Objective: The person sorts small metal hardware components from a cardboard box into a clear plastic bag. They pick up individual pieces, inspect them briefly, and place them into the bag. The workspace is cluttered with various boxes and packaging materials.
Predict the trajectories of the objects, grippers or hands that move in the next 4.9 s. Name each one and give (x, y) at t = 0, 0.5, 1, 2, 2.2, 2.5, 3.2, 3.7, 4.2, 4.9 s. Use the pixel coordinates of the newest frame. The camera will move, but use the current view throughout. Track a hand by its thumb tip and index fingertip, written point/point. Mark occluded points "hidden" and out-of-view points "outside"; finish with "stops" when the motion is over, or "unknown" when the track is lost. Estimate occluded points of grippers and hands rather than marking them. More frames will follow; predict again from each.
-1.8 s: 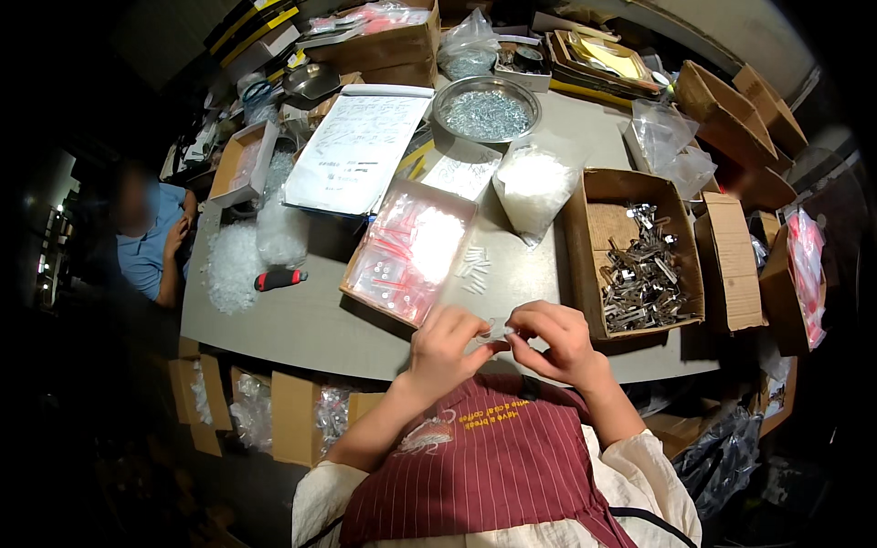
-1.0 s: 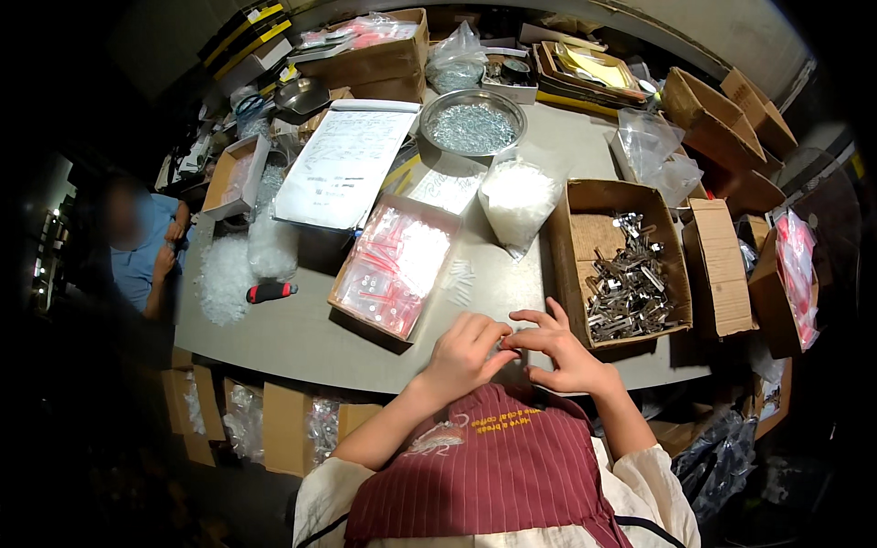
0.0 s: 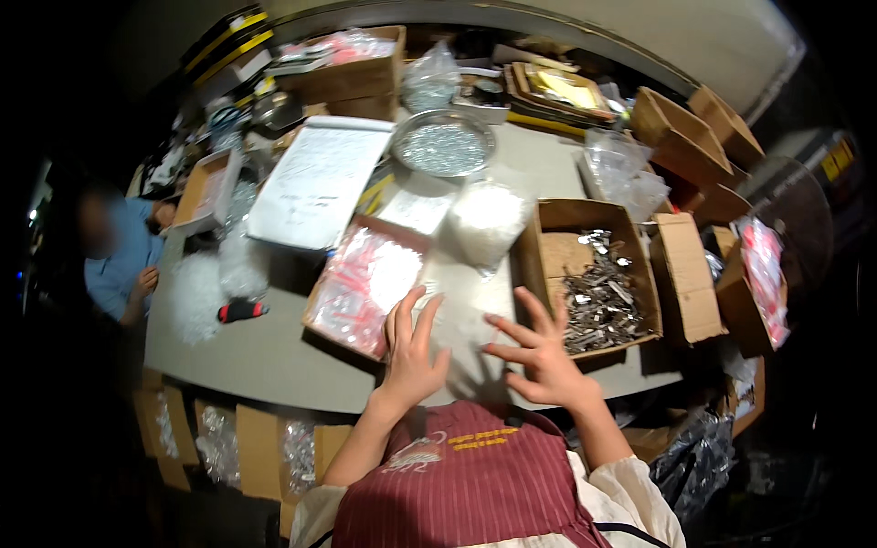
small clear zip bag: (444, 353) (460, 362) (450, 378) (442, 371) (445, 371) (440, 371) (448, 355) (453, 355) (454, 356) (474, 346)
left hand: (444, 349)/(442, 301) (476, 377)/(469, 353) (468, 391)/(466, 367) (459, 375)/(454, 358) (463, 376)/(459, 359) (460, 378)/(456, 360) (463, 361)/(454, 345) (466, 360)/(459, 345) (467, 361)/(458, 348) (474, 363)/(474, 347)
right hand: (510, 376)/(488, 356) (562, 269)/(558, 254) (574, 281)/(581, 272) (561, 236)/(570, 233) (554, 253)/(560, 246) (541, 257)/(550, 251) (573, 252)/(574, 246) (549, 247)/(549, 241) (562, 239)/(564, 230) (497, 313)/(497, 308)

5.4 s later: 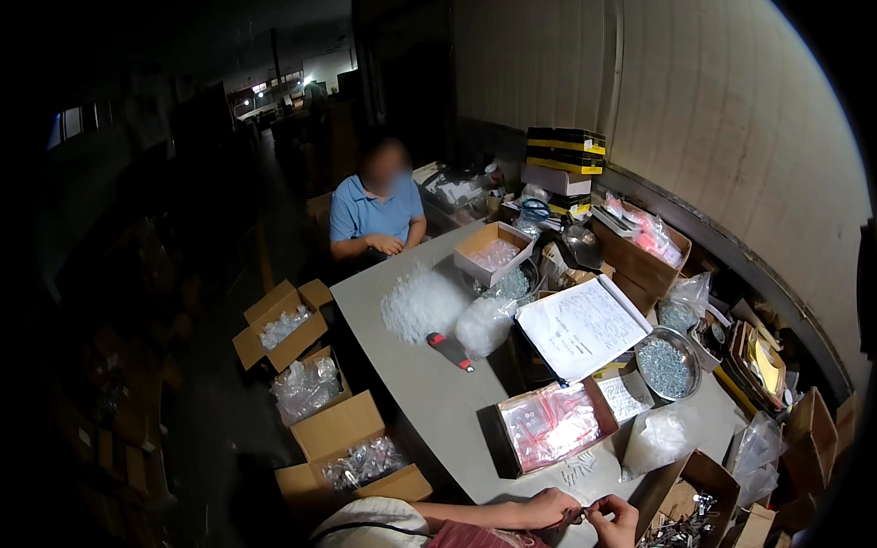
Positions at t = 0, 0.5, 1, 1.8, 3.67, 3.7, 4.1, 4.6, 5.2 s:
small clear zip bag: (571, 519) (567, 516) (569, 523) (569, 516) (561, 507) (561, 505) (517, 489) hidden hidden
shiny metal bracket: (580, 514) (573, 514) (571, 515) (568, 517) (558, 514) (558, 512) (517, 495) hidden hidden
left hand: (569, 514)/(570, 516) (561, 518)/(570, 510) (561, 527)/(574, 516) (566, 528)/(584, 511) (566, 492)/(565, 491) (564, 491)/(563, 490) (505, 469)/(514, 474) (379, 439)/(380, 444) (385, 451)/(384, 443)
right hand: (592, 512)/(592, 510) (574, 514)/(587, 505) (571, 519)/(585, 492) (574, 530)/(574, 513) (577, 513)/(583, 511) (576, 513)/(582, 511) (533, 496)/(539, 494) (557, 449)/(572, 428) (575, 431)/(577, 422)

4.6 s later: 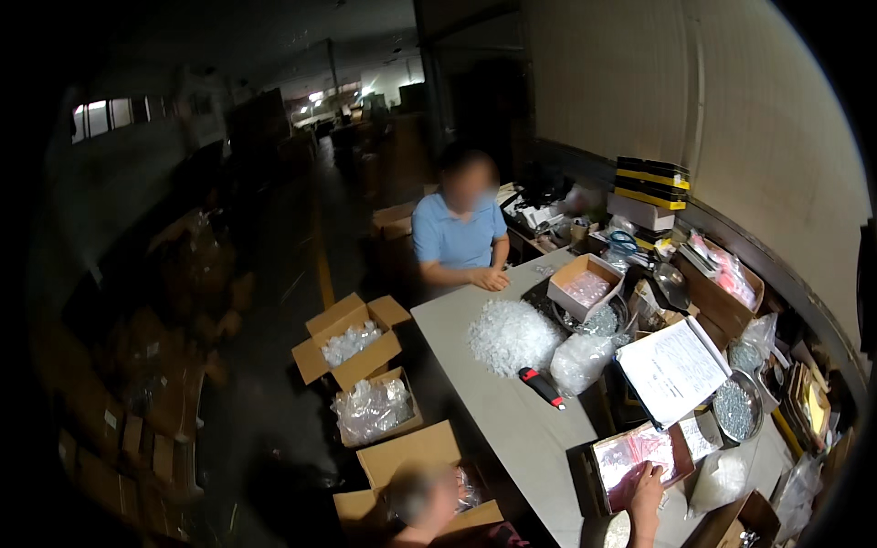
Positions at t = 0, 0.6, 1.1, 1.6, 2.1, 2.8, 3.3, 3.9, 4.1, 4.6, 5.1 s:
small clear zip bag: hidden hidden (628, 532) (645, 540) (633, 522) outside outside outside outside outside outside
left hand: (457, 473)/(458, 478) (461, 484)/(461, 476) (620, 544)/(630, 514) (637, 542)/(643, 532) (630, 503)/(637, 501) (624, 545)/(624, 541) outside/(639, 546) outside/(635, 544) outside/(651, 540) outside/(644, 542) outside/(623, 544)
right hand: (631, 488)/(648, 467) (658, 471)/(659, 462) (638, 533)/(635, 522) outside/(667, 537) outside/(656, 540) (656, 547)/(667, 525) outside outside outside outside (649, 544)/(654, 544)

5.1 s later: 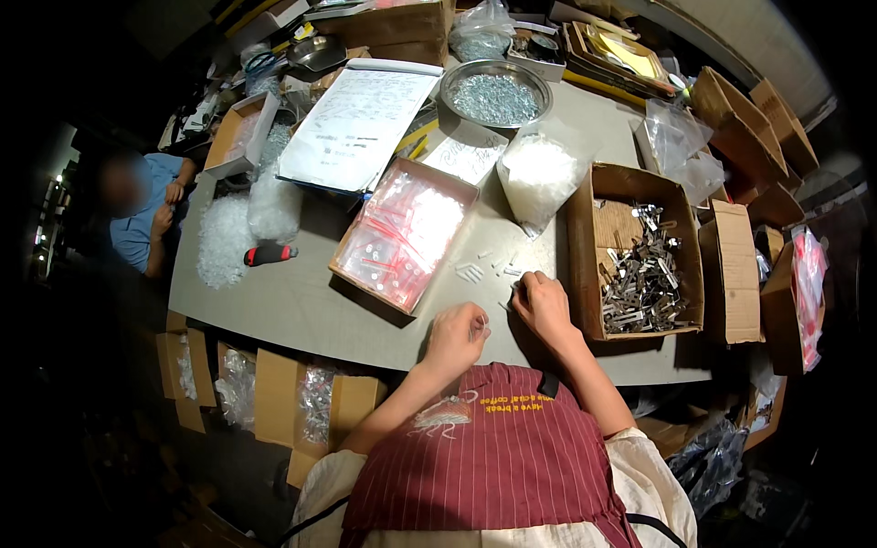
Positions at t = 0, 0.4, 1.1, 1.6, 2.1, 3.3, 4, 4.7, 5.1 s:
small clear zip bag: (478, 329) (475, 327) (474, 322) (465, 330) (461, 327) (467, 319) (522, 312) (528, 279) (518, 264)
shiny metal bracket: hidden hidden hidden hidden hidden (606, 202) (533, 295) (527, 280) (510, 269)
left hand: (484, 328)/(478, 319) (484, 329)/(481, 316) (491, 328)/(488, 317) (483, 330)/(479, 324) (481, 328)/(478, 321) (483, 317)/(479, 305) (530, 302)/(527, 279) (509, 293)/(519, 259) (501, 271)/(501, 252)
right hand: (517, 293)/(524, 288) (507, 321)/(514, 312) (622, 211)/(626, 206) (607, 226)/(613, 222) (598, 197)/(608, 204) (618, 194)/(621, 185) (530, 290)/(538, 272) (556, 274)/(557, 268) (541, 267)/(545, 262)

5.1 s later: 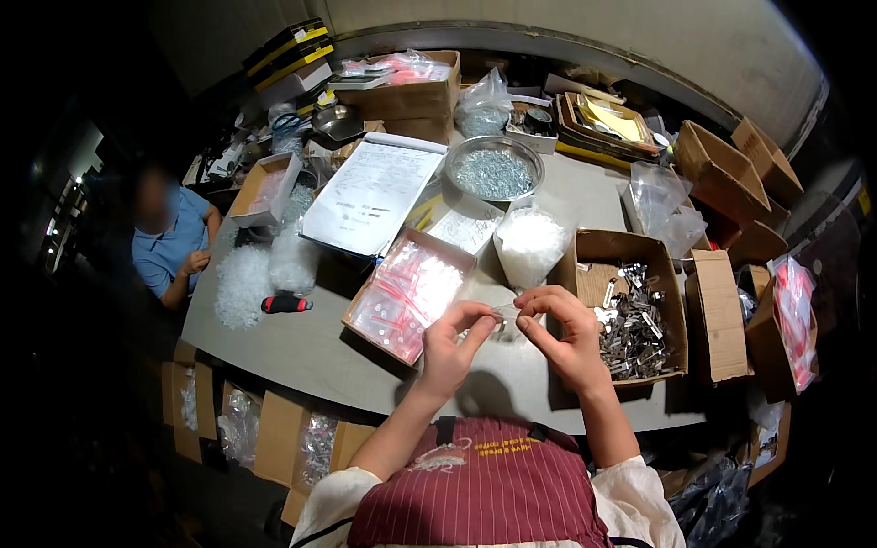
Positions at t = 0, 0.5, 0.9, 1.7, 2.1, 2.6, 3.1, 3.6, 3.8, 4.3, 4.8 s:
small clear zip bag: (506, 321) (491, 348) (451, 383) hidden hidden hidden hidden hidden hidden hidden hidden
small clear zip bag: hidden hidden hidden hidden (444, 332) (454, 370) (441, 385) (457, 373) (485, 366) (476, 371) (481, 383)
shiny metal bracket: hidden hidden hidden hidden hidden hidden hidden (581, 281) (519, 341) (487, 377) (488, 398)
left hand: (492, 327)/(493, 310) (484, 337)/(481, 334) (439, 368)/(437, 366) (310, 413)/(309, 404) (432, 359)/(430, 322) (446, 366)/(454, 360) (443, 380)/(451, 373) (465, 371)/(453, 372) (484, 369)/(470, 365) (477, 370)/(478, 351) (491, 383)/(491, 344)
right hand: (524, 322)/(529, 318) (501, 338)/(505, 331) (463, 377)/(468, 370) (435, 311)/(425, 300) (445, 362)/(426, 341) (586, 265)/(599, 258) (614, 279)/(616, 279) (591, 274)/(592, 273) (532, 325)/(528, 325) (492, 359)/(489, 337) (488, 369)/(486, 356)

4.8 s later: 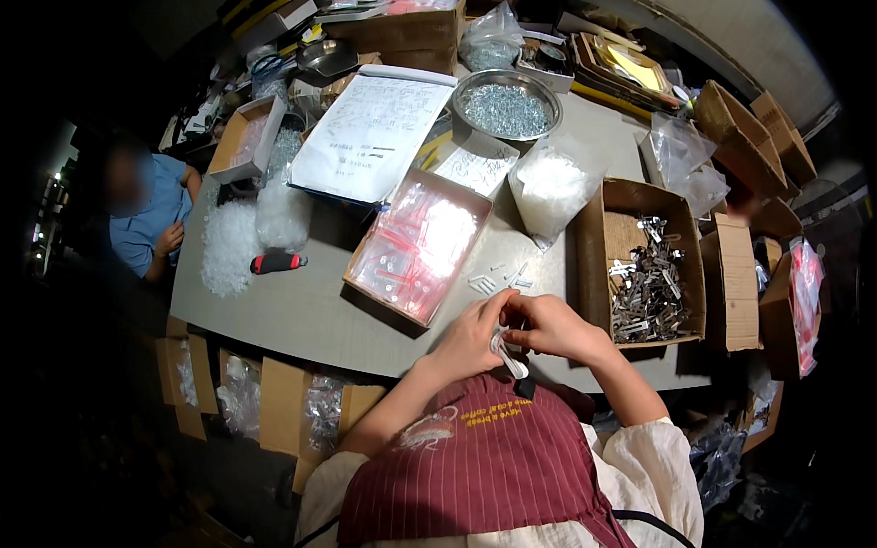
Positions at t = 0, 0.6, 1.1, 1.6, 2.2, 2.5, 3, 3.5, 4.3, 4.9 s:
small clear zip bag: (502, 342) (489, 329) (491, 328) (505, 290) (480, 329) (427, 343) (373, 344) (308, 365) (354, 339) (362, 338)
shiny metal bracket: (510, 359) (488, 331) (489, 333) (506, 291) (446, 320) (416, 334) (367, 357) (365, 355) (360, 352) (371, 364)
left hand: (511, 342)/(512, 301) (516, 341)/(502, 326) (520, 351)/(502, 318) (503, 328)/(498, 288) (474, 317)/(472, 316) (408, 326)/(410, 328) (337, 330)/(351, 332) (291, 355)/(299, 360) (341, 340)/(341, 333) (348, 341)/(351, 335)
right hand: (509, 328)/(506, 313) (529, 295)/(539, 287) (513, 338)/(505, 320) (521, 304)/(521, 296) (488, 325)/(488, 313) (450, 334)/(450, 325) (395, 334)/(398, 327) (423, 242)/(422, 235) (372, 338)/(377, 332) (376, 339)/(377, 324)

